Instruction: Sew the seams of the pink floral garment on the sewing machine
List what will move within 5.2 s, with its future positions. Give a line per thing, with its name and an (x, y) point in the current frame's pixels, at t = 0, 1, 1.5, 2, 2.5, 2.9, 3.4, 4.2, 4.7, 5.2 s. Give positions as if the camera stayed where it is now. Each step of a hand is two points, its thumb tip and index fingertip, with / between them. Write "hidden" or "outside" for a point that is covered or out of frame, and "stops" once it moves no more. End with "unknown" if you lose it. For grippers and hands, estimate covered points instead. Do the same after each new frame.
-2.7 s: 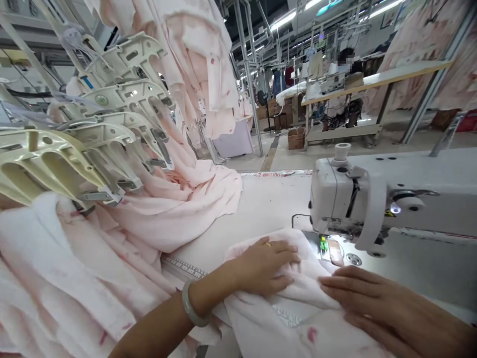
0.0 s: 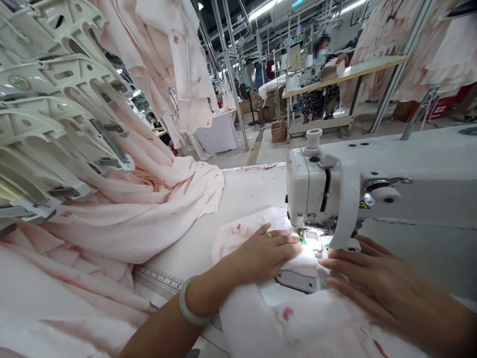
pink floral garment: (257, 303) (259, 310) (257, 306) (258, 292) (255, 294) (261, 303) (249, 291) (252, 292) (254, 299) (253, 303)
left hand: (287, 254)/(301, 255) (303, 261)/(299, 254) (292, 250)/(301, 257) (289, 249)/(300, 254) (282, 241)/(297, 238) (272, 273)/(263, 240) (269, 256)/(280, 253) (294, 261)/(298, 260) (313, 283)/(300, 267) (311, 268)/(287, 274)
right hand: (327, 278)/(320, 270) (314, 261)/(318, 264) (327, 261)/(314, 268) (326, 311)/(302, 252) outside/(336, 318) (321, 310)/(347, 314) (319, 291)/(301, 267) (319, 269)/(317, 261) (312, 274)/(326, 286) (314, 263)/(321, 278)

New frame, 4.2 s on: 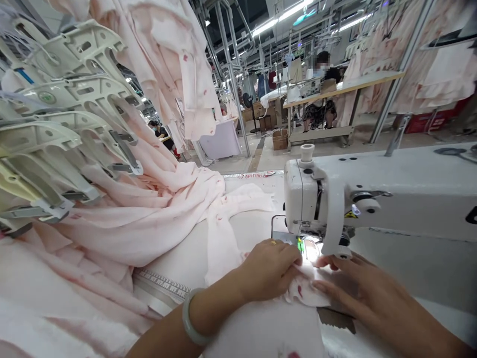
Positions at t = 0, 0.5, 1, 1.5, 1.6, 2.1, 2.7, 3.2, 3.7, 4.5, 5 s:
pink floral garment: (250, 298) (252, 306) (251, 310) (250, 305) (250, 304) (250, 293) (249, 289) (249, 279) (251, 275) (250, 262) (239, 251)
left hand: (292, 268)/(296, 267) (310, 290)/(297, 274) (308, 276)/(284, 281) (296, 281)/(299, 278) (293, 286)/(303, 276) (284, 271)/(301, 260) (286, 268)/(301, 259) (292, 262)/(299, 259) (293, 261)/(297, 260) (285, 252)/(298, 250) (245, 232)/(239, 226)
right hand: (316, 277)/(315, 269) (309, 282)/(323, 294) (311, 271)/(318, 286) (302, 261)/(317, 278) (305, 260)/(313, 269) (316, 271)/(313, 271) (318, 285)/(310, 273) (333, 266)/(315, 266) (313, 277)/(303, 262) (316, 278)/(306, 263) unknown

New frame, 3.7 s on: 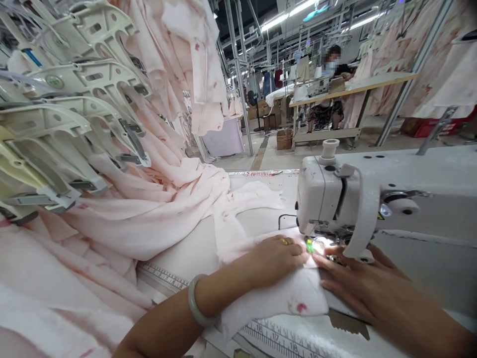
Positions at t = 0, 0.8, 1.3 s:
pink floral garment: (257, 273) (255, 260) (245, 248)
left hand: (301, 262)/(304, 260) (292, 252)/(305, 250) (252, 230)/(244, 224)

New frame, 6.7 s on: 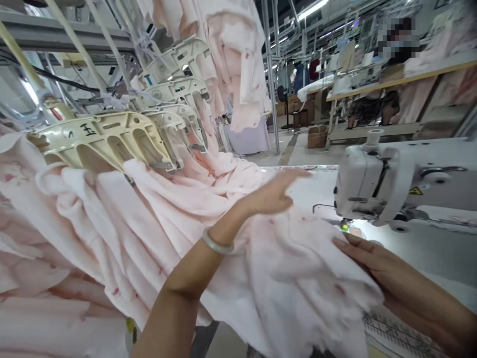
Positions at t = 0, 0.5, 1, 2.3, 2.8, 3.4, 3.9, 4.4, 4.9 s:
pink floral garment: (276, 264) (270, 254) (271, 249) (271, 242) (270, 244) (269, 246) (272, 241) stops
left hand: (288, 197)/(314, 177) (304, 230)/(321, 236) (338, 220)/(317, 217) (332, 235)/(318, 232) (337, 238)/(327, 235) (340, 244)/(335, 242) (335, 240)/(333, 240) (332, 241)/(332, 240) (330, 241)/(331, 241)
right hand: (327, 253)/(319, 234) (308, 276)/(300, 249) (365, 273)/(345, 242) (368, 266)/(341, 248) (363, 264)/(335, 246) (362, 262)/(340, 246) (380, 259)/(345, 253) (365, 262)/(341, 247) (369, 265)/(342, 251)

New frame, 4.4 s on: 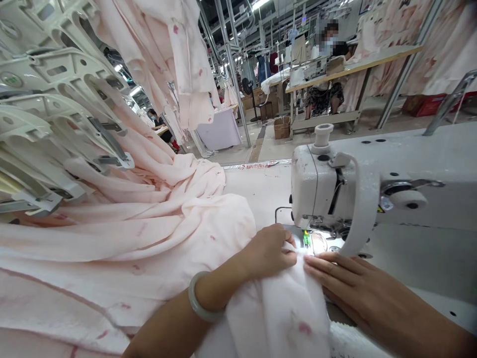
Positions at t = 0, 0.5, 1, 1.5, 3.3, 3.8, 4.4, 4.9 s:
left hand: (293, 255)/(293, 253) (291, 255)/(293, 253) (293, 252)/(285, 256) (300, 248)/(298, 248) (305, 293)/(310, 293) (308, 298)/(321, 289) (323, 330)/(315, 271) (295, 255)/(293, 252)

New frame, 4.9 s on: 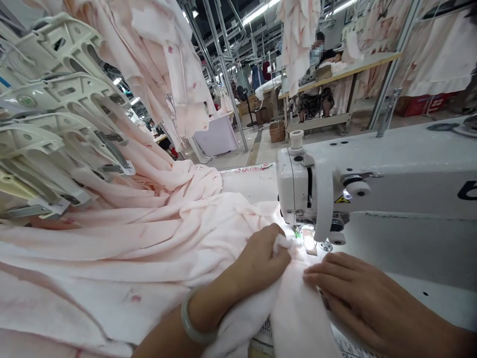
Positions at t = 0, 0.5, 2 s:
left hand: (285, 248)/(283, 246) (284, 263)/(294, 265) (287, 256)/(298, 262)
right hand: (324, 287)/(304, 283) (304, 267)/(304, 280) (331, 274)/(301, 277)

